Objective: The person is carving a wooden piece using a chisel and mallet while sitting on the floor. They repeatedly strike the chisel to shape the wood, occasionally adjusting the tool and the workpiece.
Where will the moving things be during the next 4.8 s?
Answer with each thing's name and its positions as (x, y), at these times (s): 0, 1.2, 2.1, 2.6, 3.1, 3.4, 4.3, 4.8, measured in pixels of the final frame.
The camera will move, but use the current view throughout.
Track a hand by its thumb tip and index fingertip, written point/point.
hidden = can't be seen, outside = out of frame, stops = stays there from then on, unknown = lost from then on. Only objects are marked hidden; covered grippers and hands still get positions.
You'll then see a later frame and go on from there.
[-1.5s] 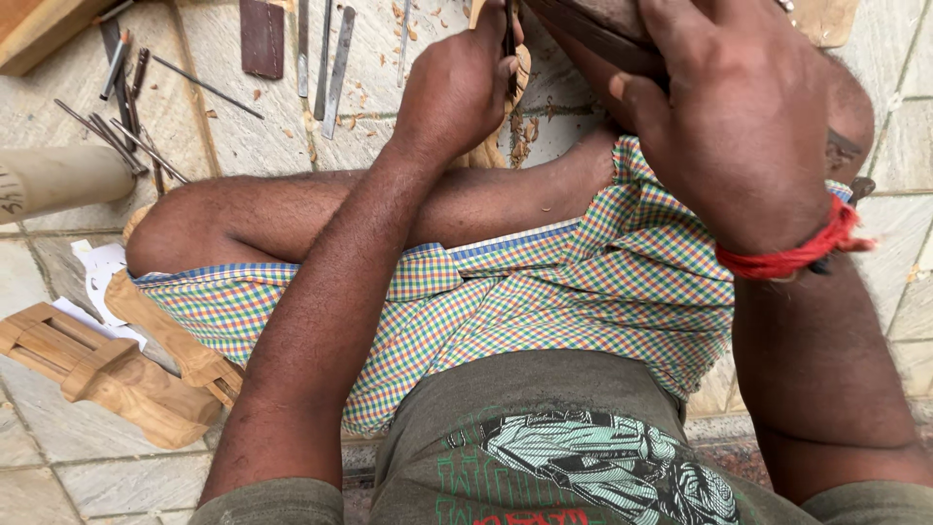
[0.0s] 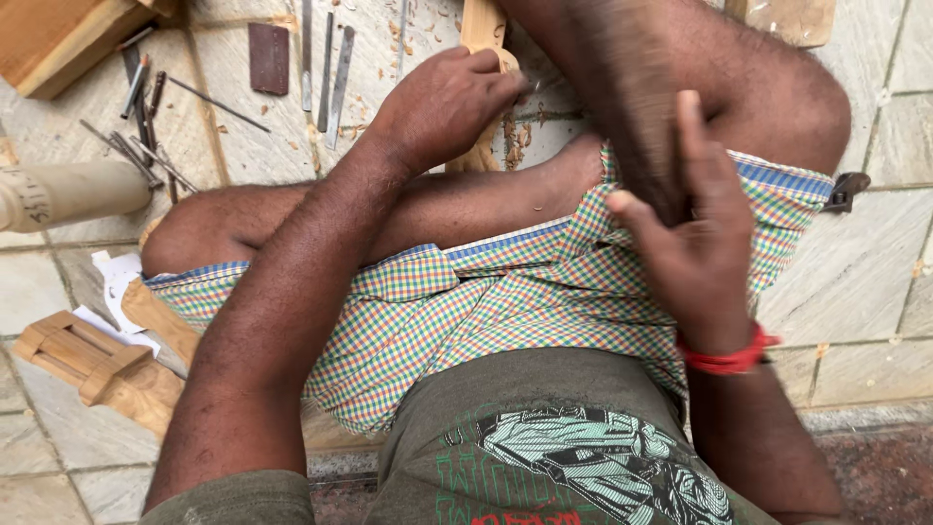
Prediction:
thin dark metal chisel: (522, 90) (491, 116) (431, 69) (459, 48) (458, 19) (430, 79) (475, 155) (399, 54)
dark wooden block mallet: (630, 95) (824, 177) (851, 144) (850, 167) (812, 205) (803, 215) (803, 191) (810, 183)
left hand: (509, 96)/(515, 80) (474, 84)/(475, 86) (462, 95)/(455, 73) (472, 72)/(462, 63) (474, 44)/(458, 23) (459, 61)/(449, 71) (497, 122)/(496, 136) (425, 50)/(391, 16)
right hand: (617, 198)/(694, 98) (788, 169)/(865, 112) (791, 169)/(879, 112) (785, 189)/(876, 130) (802, 191)/(808, 186) (805, 181)/(788, 181) (789, 179)/(779, 189) (783, 187)/(795, 187)

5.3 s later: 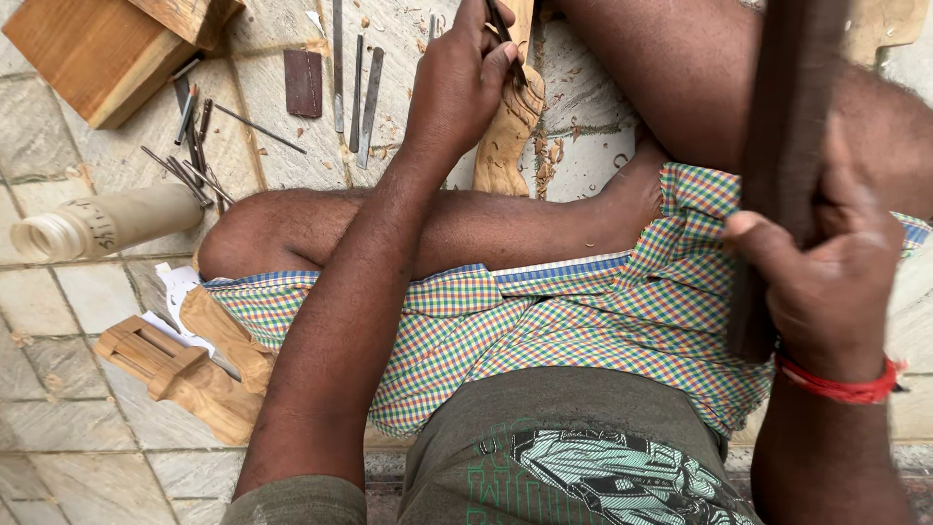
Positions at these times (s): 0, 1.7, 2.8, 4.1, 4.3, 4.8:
thin dark metal chisel: (504, 38) (526, 49) (541, 73) (510, 48) (515, 46) (522, 53)
dark wooden block mallet: (787, 146) (722, 10) (613, 63) (654, 76) (647, 48) (670, 17)
left hand: (512, 45)/(502, 19) (531, 49)/(527, 40) (531, 80)/(539, 68) (514, 62)/(499, 23) (520, 57)/(506, 25) (526, 61)/(511, 38)
right hand: (736, 215)/(811, 109) (714, 18)/(733, 20) (663, 163)/(700, 65) (659, 154)/(724, 45) (657, 113)/(679, 18) (697, 53)/(709, 14)

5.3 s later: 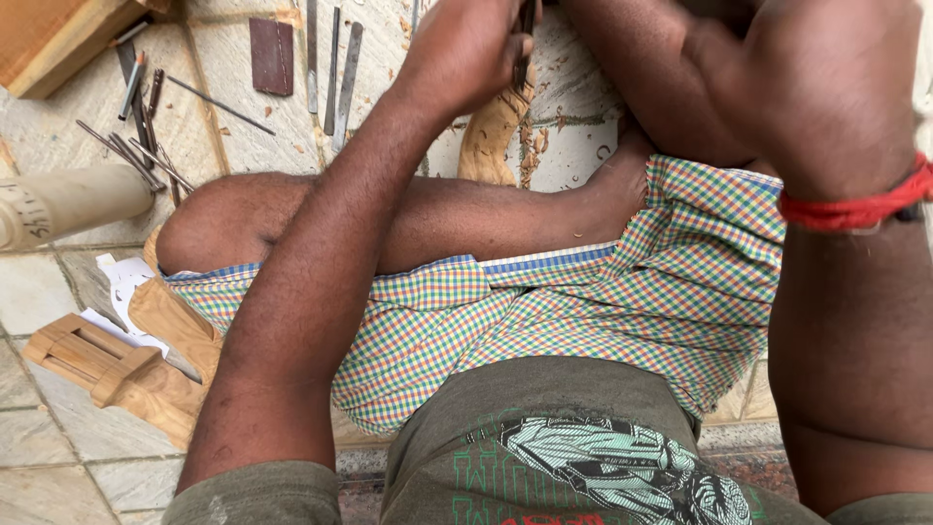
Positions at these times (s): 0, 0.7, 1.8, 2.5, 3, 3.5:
thin dark metal chisel: (525, 39) (548, 43) (516, 31) (525, 35) (538, 36) (548, 39)
dark wooden block mallet: (674, 31) (655, 69) (707, 76) (720, 50) (729, 31) (667, 65)
left hand: (529, 41)/(525, 20) (536, 57)/(540, 41) (520, 45)/(504, 4) (527, 48)/(512, 6) (537, 48)/(533, 6) (541, 58)/(542, 26)

